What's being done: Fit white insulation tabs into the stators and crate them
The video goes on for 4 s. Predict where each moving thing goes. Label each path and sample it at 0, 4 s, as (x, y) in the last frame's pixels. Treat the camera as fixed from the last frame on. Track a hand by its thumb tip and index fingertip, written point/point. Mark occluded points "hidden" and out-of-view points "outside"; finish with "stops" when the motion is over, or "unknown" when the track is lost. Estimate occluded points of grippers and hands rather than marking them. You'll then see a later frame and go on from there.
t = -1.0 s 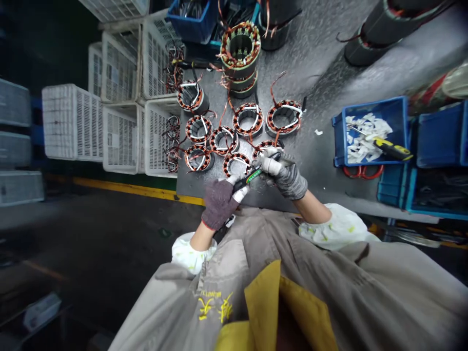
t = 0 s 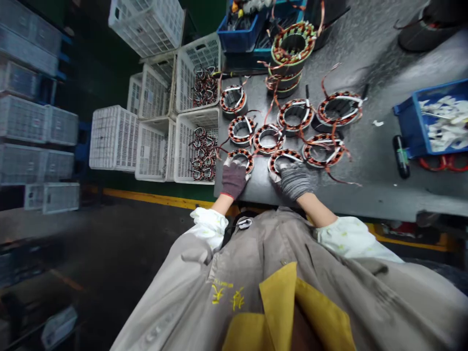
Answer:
right hand: (270, 174)/(278, 168) (190, 140)/(191, 139)

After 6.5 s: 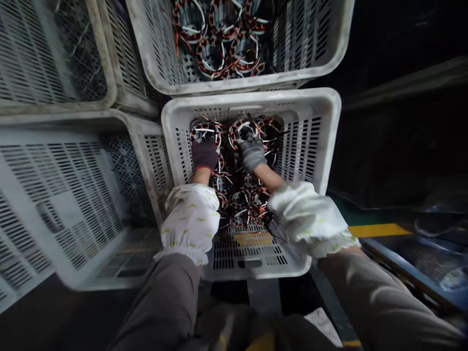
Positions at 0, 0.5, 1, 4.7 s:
left hand: (215, 151)/(212, 142) (223, 159)/(218, 158) unknown
right hand: (235, 154)/(235, 145) (233, 232)/(233, 228) unknown

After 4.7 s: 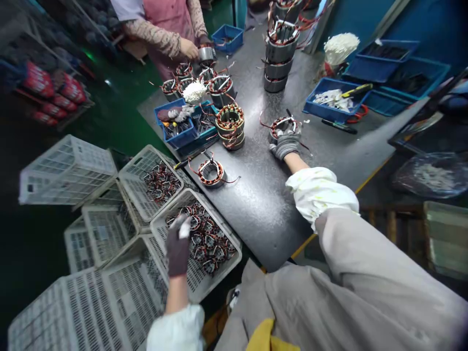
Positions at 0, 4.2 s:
copper-wound stator: (284, 131) (207, 263)
left hand: (188, 229)/(189, 221) (215, 263)/(215, 262)
right hand: (267, 136)/(274, 136) (226, 215)/(227, 202)

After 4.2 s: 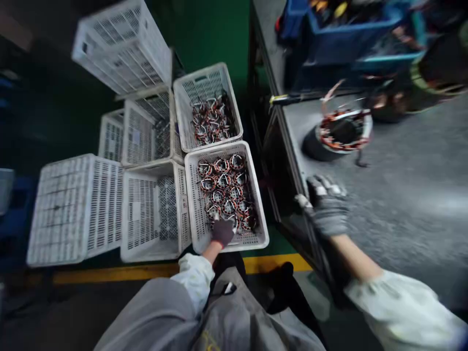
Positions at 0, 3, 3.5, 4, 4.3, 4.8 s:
left hand: (234, 227)/(233, 225) outside outside outside outside outside

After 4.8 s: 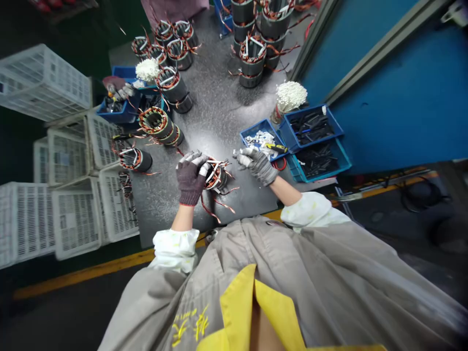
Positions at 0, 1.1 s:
right hand: (234, 157)/(235, 157) (222, 164)/(227, 162)

